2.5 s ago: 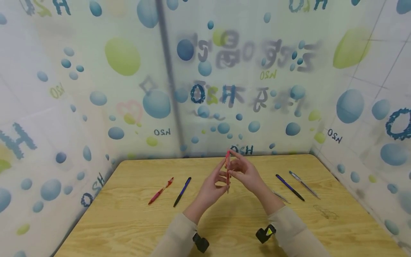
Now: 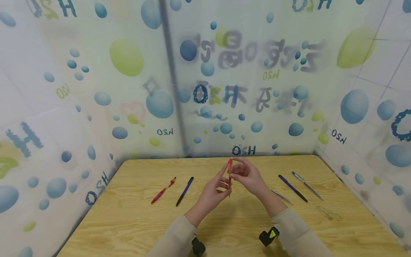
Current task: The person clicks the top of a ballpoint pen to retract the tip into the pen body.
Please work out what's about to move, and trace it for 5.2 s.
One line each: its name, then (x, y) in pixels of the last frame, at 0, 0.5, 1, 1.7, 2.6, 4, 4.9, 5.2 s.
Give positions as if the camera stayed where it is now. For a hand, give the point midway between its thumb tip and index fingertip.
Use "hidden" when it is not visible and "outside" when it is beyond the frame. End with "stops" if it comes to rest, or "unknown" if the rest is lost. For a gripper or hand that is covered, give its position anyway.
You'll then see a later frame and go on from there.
translucent pink pen: (230, 178) (230, 174) (221, 177) (208, 184) (205, 188) (203, 190) (203, 184) (203, 184)
left hand: (226, 178) (227, 180) (220, 185) (206, 191) (205, 196) (203, 196) (221, 195) (226, 196)
right hand: (227, 166) (227, 163) (232, 172) (235, 184) (242, 195) (250, 194) (266, 189) (268, 191)

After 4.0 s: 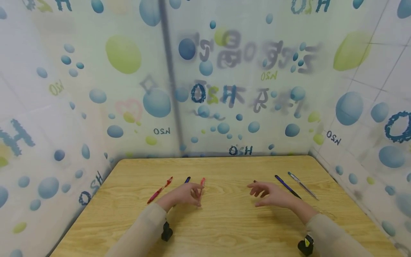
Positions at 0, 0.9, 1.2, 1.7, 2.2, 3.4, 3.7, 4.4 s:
clear pen with maroon top: (255, 181) (255, 181) (255, 181) (272, 190) (275, 189) (269, 189) (272, 191) (274, 177)
left hand: (200, 196) (219, 195) (224, 196) (227, 199) (227, 199) (227, 200) (230, 202) (235, 196)
right hand: (248, 194) (264, 189) (265, 191) (265, 193) (265, 195) (264, 194) (266, 193) (262, 180)

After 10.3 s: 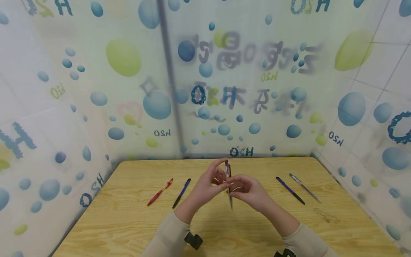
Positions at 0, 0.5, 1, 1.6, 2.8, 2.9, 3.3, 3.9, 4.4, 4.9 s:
clear pen with maroon top: (229, 185) (229, 185) (227, 184) (228, 184) (258, 189) (260, 188) (263, 193) (261, 195) stops
left hand: (225, 171) (225, 171) (224, 170) (224, 170) (217, 185) (215, 187) (211, 193) (210, 196) (213, 198) (217, 196)
right hand: (225, 188) (224, 187) (223, 185) (224, 187) (254, 190) (255, 190) (259, 192) (256, 197) (254, 199) (264, 193)

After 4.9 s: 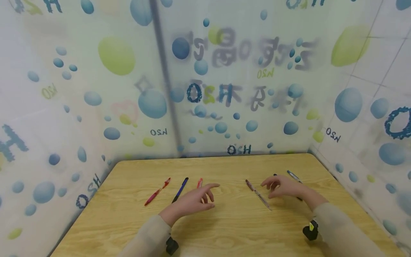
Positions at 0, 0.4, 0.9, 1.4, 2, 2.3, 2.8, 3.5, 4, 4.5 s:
blue and black pen: (275, 175) (275, 175) (275, 175) (284, 187) (281, 187) (280, 190) (276, 187) (253, 184) (228, 187) (216, 186)
left hand: (215, 195) (220, 197) (228, 196) (236, 196) (235, 197) (235, 197) (235, 195) (235, 190) (227, 177) (219, 164)
right hand: (261, 191) (271, 186) (279, 185) (280, 188) (280, 190) (280, 190) (281, 185) (262, 179) (244, 179) (231, 178)

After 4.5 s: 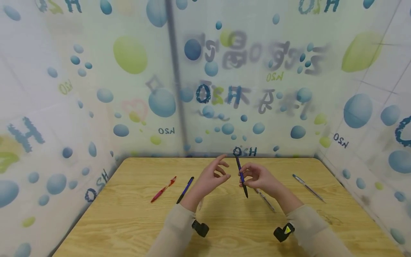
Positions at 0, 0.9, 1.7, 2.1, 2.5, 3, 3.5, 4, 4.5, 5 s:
blue and black pen: (241, 177) (235, 178) (232, 177) (232, 176) (231, 176) (230, 176) (230, 177) (230, 178) (230, 178) (237, 184)
right hand: (238, 179) (231, 181) (227, 179) (226, 179) (226, 179) (225, 179) (225, 179) (225, 180) (225, 181) (233, 186)

